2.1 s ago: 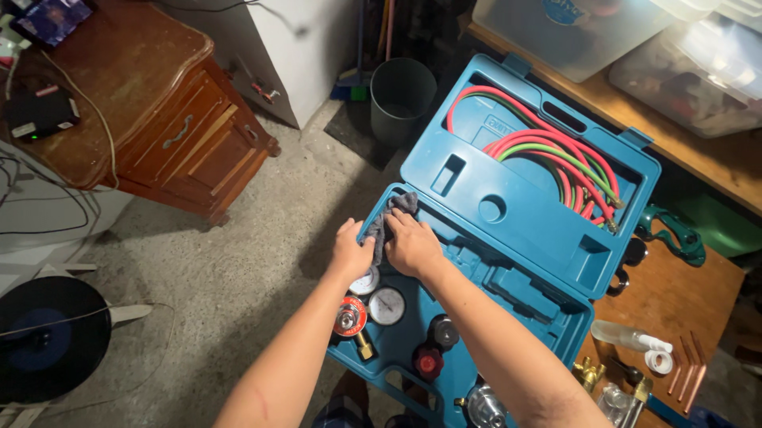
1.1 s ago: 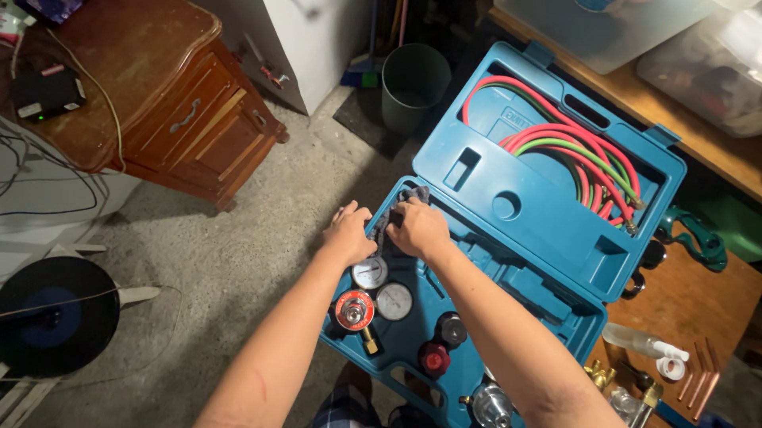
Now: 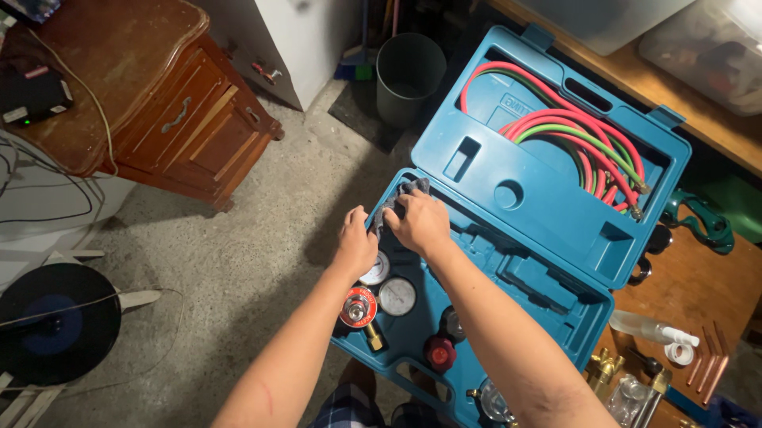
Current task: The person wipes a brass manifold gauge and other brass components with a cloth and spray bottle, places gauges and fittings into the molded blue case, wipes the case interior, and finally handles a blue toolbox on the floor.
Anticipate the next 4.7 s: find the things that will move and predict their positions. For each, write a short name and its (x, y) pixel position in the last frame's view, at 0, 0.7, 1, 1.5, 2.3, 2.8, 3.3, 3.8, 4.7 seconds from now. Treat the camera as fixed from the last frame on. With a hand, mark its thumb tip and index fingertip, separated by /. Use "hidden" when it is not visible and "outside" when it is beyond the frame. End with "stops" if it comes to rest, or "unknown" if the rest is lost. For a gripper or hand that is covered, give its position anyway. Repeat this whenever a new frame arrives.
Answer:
gray cloth: (401, 200) (389, 184) (395, 180) (401, 174) (460, 210) (495, 235) (484, 235) (481, 233) (489, 266)
right hand: (386, 213)/(400, 207) (408, 173)/(422, 195) (395, 209)/(400, 192) (393, 206)/(408, 172) (462, 235)/(469, 218) (512, 250)/(518, 257) (467, 251)/(475, 235) (457, 244)/(468, 248) (486, 302)/(490, 297)

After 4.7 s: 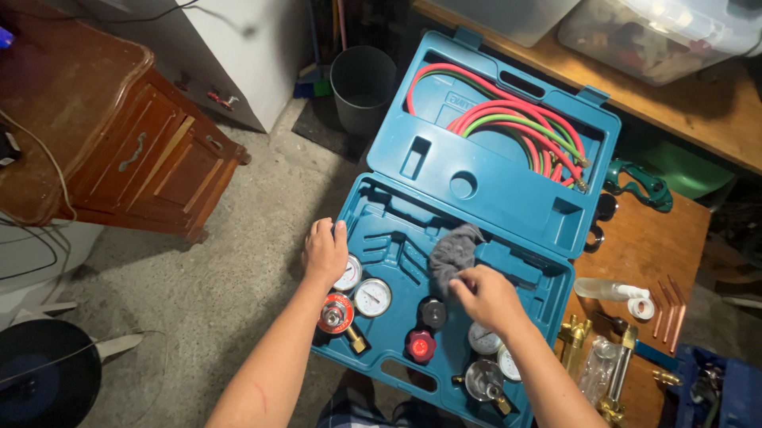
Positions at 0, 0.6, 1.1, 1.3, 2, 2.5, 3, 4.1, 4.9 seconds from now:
gray cloth: (454, 253) (439, 247) (428, 242) (431, 245) (456, 268) (456, 262) (463, 258) (455, 255) (429, 230)
right hand: (455, 286)/(459, 282) (428, 275)/(418, 255) (406, 261)/(399, 243) (416, 267)/(409, 248) (441, 286)/(441, 276) (438, 269)/(441, 266) (439, 269)/(438, 266) (415, 253)/(411, 249) (441, 241)/(440, 225)

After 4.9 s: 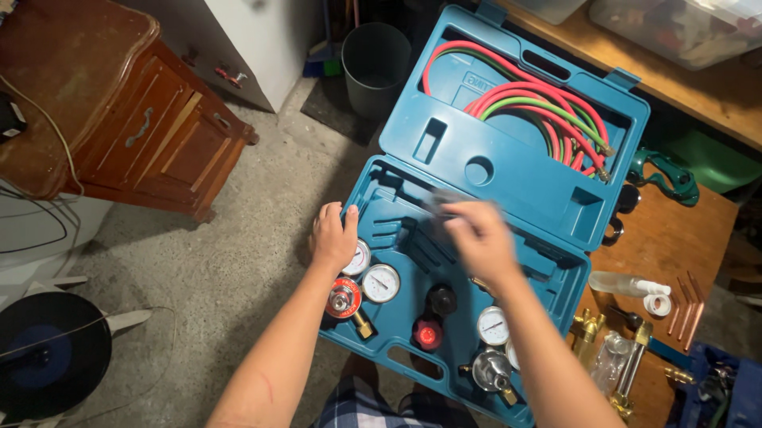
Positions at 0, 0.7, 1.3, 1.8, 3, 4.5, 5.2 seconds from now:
gray cloth: (442, 214) (432, 218) (432, 223) (423, 233) (426, 236) (445, 259) (454, 260)
right hand: (454, 226)/(454, 210) (405, 254)/(403, 248) (405, 256)/(395, 251) (381, 262)/(375, 250) (392, 263)/(376, 248) (404, 265)/(405, 261) (417, 270)/(417, 259)

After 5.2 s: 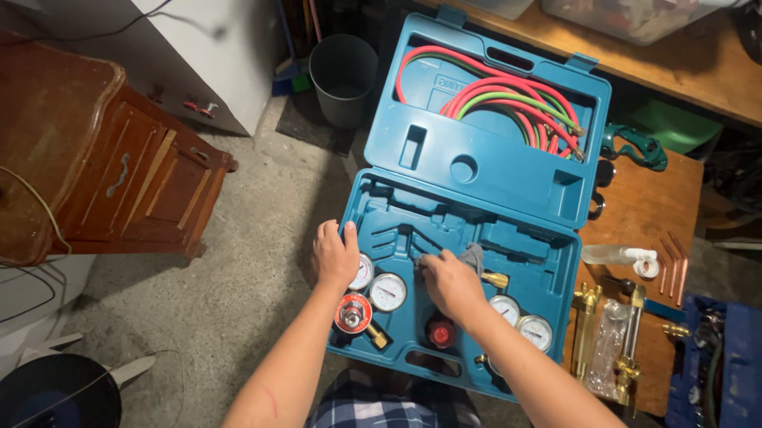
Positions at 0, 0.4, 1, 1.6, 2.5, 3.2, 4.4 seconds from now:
gray cloth: (460, 259) (430, 252) (429, 253) (431, 251) (438, 253) stops
right hand: (426, 275)/(424, 264) (393, 269)/(385, 258) (397, 265)/(392, 256) (386, 265)/(380, 254) (381, 257)/(379, 251) (401, 268)/(400, 265) (399, 247)/(399, 240)

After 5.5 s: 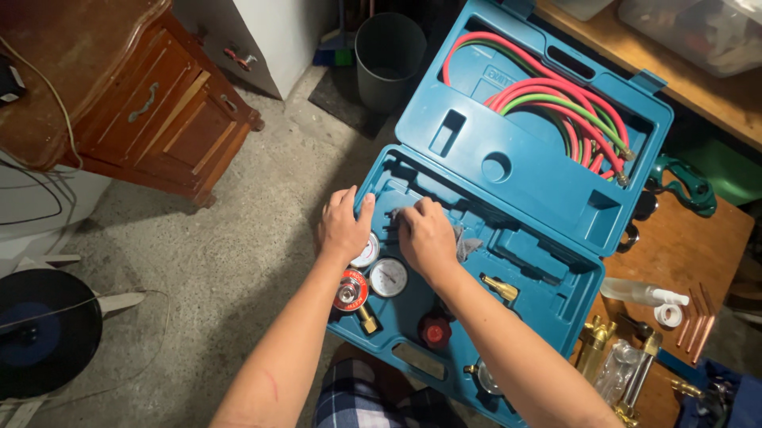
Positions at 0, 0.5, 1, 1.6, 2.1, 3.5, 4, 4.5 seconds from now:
gray cloth: (455, 241) (451, 241) (454, 237) (431, 238) (454, 203) (475, 206) (475, 207) (495, 229)
left hand: (370, 198)/(355, 188) (373, 200)/(354, 187) (369, 200)/(353, 187) (368, 199)/(354, 187) (405, 204)/(391, 169) (447, 217)/(443, 176) stops
right hand: (404, 221)/(402, 214) (387, 228)/(390, 224) (392, 214)/(409, 211) (440, 209)/(448, 216) (460, 217)/(465, 206) (454, 215)/(462, 217) (464, 215)/(464, 217) (504, 237)/(504, 240)

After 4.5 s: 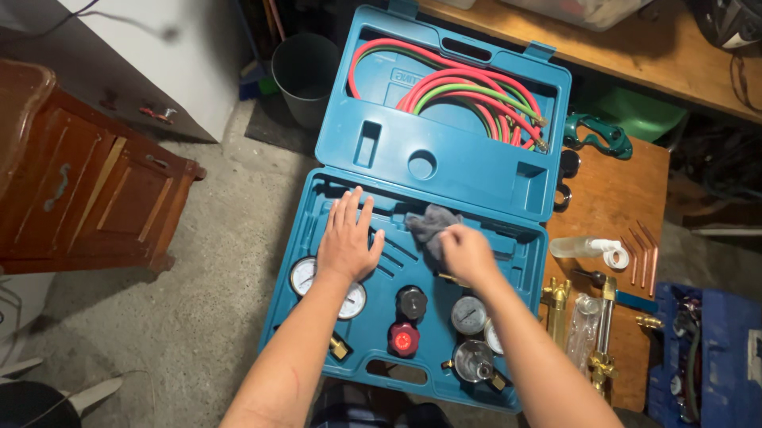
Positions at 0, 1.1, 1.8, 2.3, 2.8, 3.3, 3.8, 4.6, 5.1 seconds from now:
gray cloth: (433, 228) (431, 233) (448, 230) (451, 226) (457, 231) (477, 239) (501, 244) (524, 273) (502, 276)
right hand: (443, 233)/(444, 236) (396, 263)/(400, 251) (481, 210)/(477, 223) (441, 241)/(435, 224) (438, 268)/(427, 251) (453, 265)/(451, 254) (484, 269)/(475, 257) (515, 294)/(513, 275) (491, 295)/(488, 264)

